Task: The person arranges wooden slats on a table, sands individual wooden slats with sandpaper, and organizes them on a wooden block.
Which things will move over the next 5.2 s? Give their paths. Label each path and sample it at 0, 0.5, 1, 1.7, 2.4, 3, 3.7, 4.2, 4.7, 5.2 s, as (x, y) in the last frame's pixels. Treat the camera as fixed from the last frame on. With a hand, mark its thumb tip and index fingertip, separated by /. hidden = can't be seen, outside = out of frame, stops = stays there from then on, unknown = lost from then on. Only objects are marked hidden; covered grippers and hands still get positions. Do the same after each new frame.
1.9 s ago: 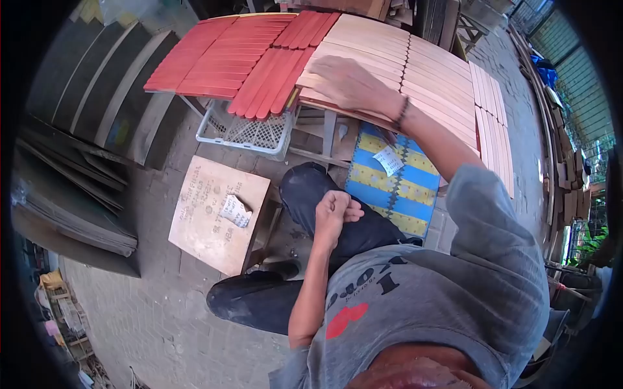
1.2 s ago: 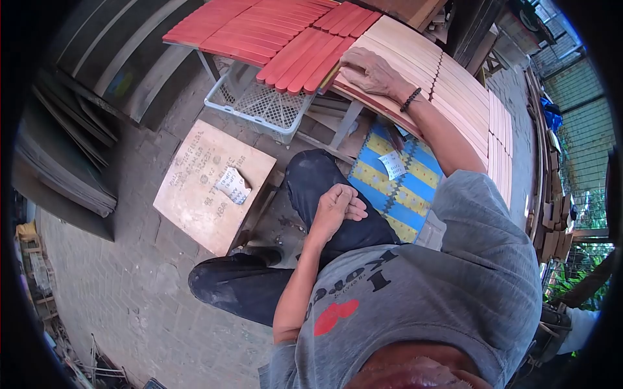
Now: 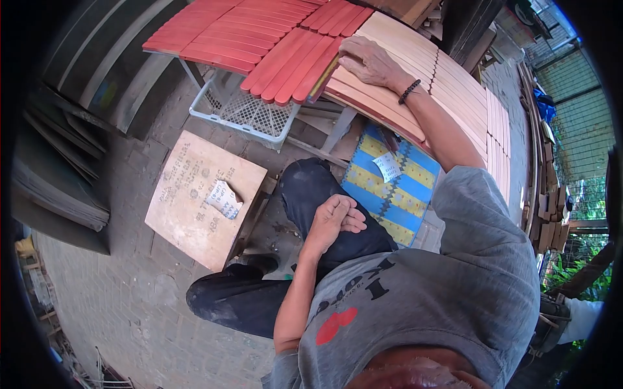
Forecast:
right hand: (343, 60)/(345, 54) (359, 50)/(347, 41) (358, 50)/(349, 42) (356, 52)/(349, 44) (361, 41)/(353, 33) (362, 42)/(354, 35) (328, 141)/(329, 143) (311, 92)/(301, 95) (314, 94)/(303, 98) (316, 90)/(304, 94)

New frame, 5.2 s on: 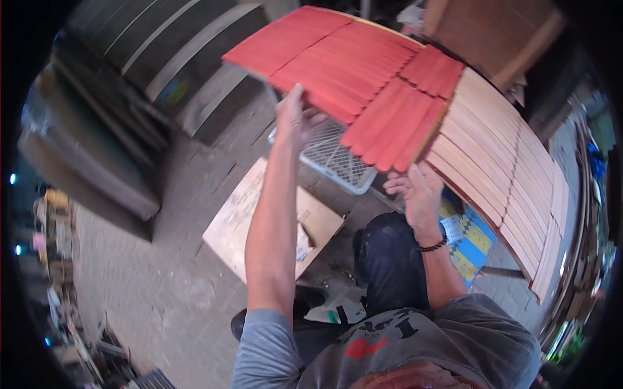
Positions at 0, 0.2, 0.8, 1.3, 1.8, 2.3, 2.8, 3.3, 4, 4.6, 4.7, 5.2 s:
board of pale wooden slats: (501, 165) (501, 165) (501, 165) (501, 165) (501, 165) (516, 189) (507, 176) (505, 173) stops
left hand: (301, 85)/(310, 89) (304, 82)/(307, 89) (297, 81)/(300, 87) (285, 105)/(283, 114) (411, 162)/(418, 164) (414, 149)/(419, 159) (421, 156)/(424, 162) (421, 154)/(425, 161) (419, 156)/(422, 162) stops
right hand: (418, 162)/(404, 163) (406, 156)/(392, 157) (405, 149)/(389, 151) (426, 198)/(411, 202) (570, 272)/(566, 272) (557, 259)/(550, 265) (555, 251)/(552, 250) (556, 251)/(553, 248) stops

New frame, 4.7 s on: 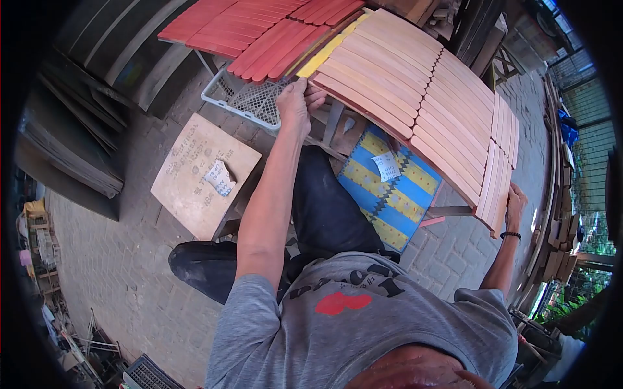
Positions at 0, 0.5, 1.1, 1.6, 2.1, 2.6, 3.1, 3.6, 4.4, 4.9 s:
board of pale wooden slats: (423, 99) (426, 95) (424, 96) (425, 97) (425, 99) (432, 123) (444, 122) stops
pale wooden slat: (433, 221) (433, 221) (433, 221) (433, 221) (433, 221) (433, 221) (433, 221) (433, 221) (433, 221) (452, 225)
left hand: (301, 76)/(308, 82) (302, 75)/(310, 82) (302, 75)/(311, 82) (306, 77)/(311, 84) (309, 79)/(318, 86) (373, 117)/(344, 77) (376, 121)/(373, 92) (371, 118)/(367, 89) (348, 198)/(350, 180) (349, 194)/(350, 179)
right hand: (509, 185)/(506, 182) (509, 185)/(508, 181) (509, 183)/(507, 179) (509, 187)/(506, 188) (509, 189)/(505, 189) (507, 213)/(516, 206) (469, 219)/(495, 206) (471, 212)/(497, 200) (439, 234)/(436, 233) (422, 227)/(420, 222)

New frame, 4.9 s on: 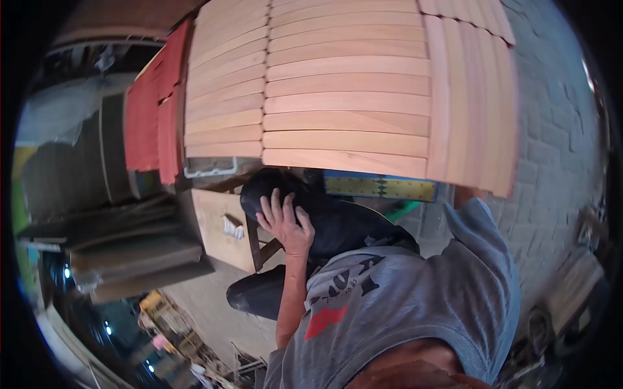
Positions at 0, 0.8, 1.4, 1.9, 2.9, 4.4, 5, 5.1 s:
pale wooden slat: (483, 147) (527, 143) (527, 143) (518, 131) (520, 138) hidden hidden hidden
left hand: (299, 208)/(292, 194) (298, 214)/(292, 201) (291, 227)/(286, 212) (290, 228)/(286, 214) (290, 228)/(286, 215) (296, 215)/(291, 202) stops
right hand: (450, 159)/(447, 152) (526, 162)/(524, 151) (528, 198)/(533, 171) (526, 182)/(531, 153) (495, 188)/(522, 152) outside outside outside

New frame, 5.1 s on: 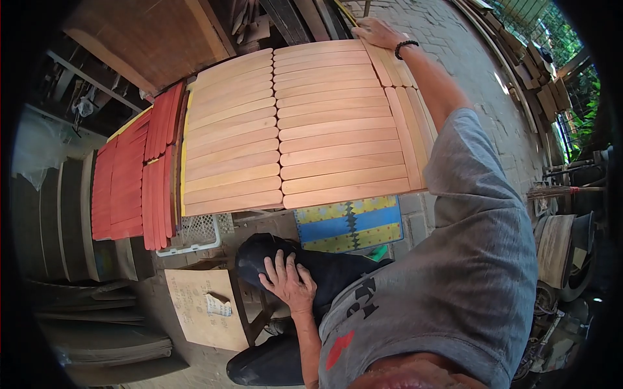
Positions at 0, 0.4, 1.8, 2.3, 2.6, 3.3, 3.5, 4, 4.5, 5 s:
red and pale wooden slat: (162, 201) (162, 201) (162, 201) (162, 201) (162, 201) (164, 195) (164, 194) (165, 202) (173, 337) (211, 340)
red and pale wooden slat: (168, 194) (168, 194) (168, 194) (168, 194) (168, 194) (163, 207) (162, 210) (161, 229) (176, 387) (204, 374)
left hand: (299, 266)/(292, 255) (299, 267)/(293, 255) (294, 276)/(286, 266) (290, 283)/(282, 273) (290, 287)/(279, 278) (284, 301)/(273, 293) (282, 303)/(270, 296) (292, 298)/(282, 289) (207, 352)/(204, 324) (194, 349)/(196, 339)
right hand: (353, 29)/(357, 23) (354, 32)/(358, 32) (264, 122)/(262, 92) (201, 156)/(196, 128) (183, 185)/(176, 158) (169, 240)/(149, 230) (172, 236)/(154, 225) (178, 239)/(169, 233) (207, 366)/(183, 357) (228, 348)/(223, 340)

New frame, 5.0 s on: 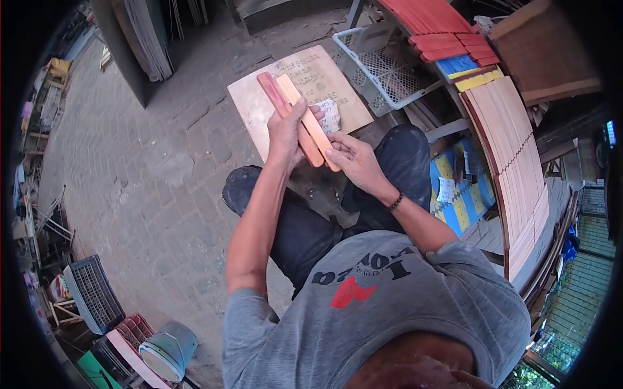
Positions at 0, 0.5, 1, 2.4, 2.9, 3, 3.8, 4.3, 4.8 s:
red and pale wooden slat: (289, 119) (277, 117) (270, 120) (363, 191) (353, 180) (338, 172) (346, 172) (374, 184) (361, 189)
red and pale wooden slat: (309, 123) (289, 119) (303, 123) stops
white printed sandpaper piece: (328, 116) (322, 113) (330, 113) (375, 134) (371, 163) (359, 201) (363, 180) (395, 109) (383, 123)
left hand: (301, 98)/(302, 99) (288, 103)/(287, 106) (270, 107)/(264, 114) (353, 174)/(369, 178) (336, 175)/(351, 174) (319, 183)/(325, 171) (325, 173)/(334, 160) (362, 176)/(376, 167) (354, 173)/(363, 158)
right hand: (329, 149)/(324, 138) (320, 132)/(321, 115) (332, 127)/(330, 118) (367, 164)/(369, 138) (371, 192)/(365, 170) (364, 217)/(351, 203) (370, 200)/(360, 180) (392, 143)/(396, 109) (387, 164)/(383, 131)

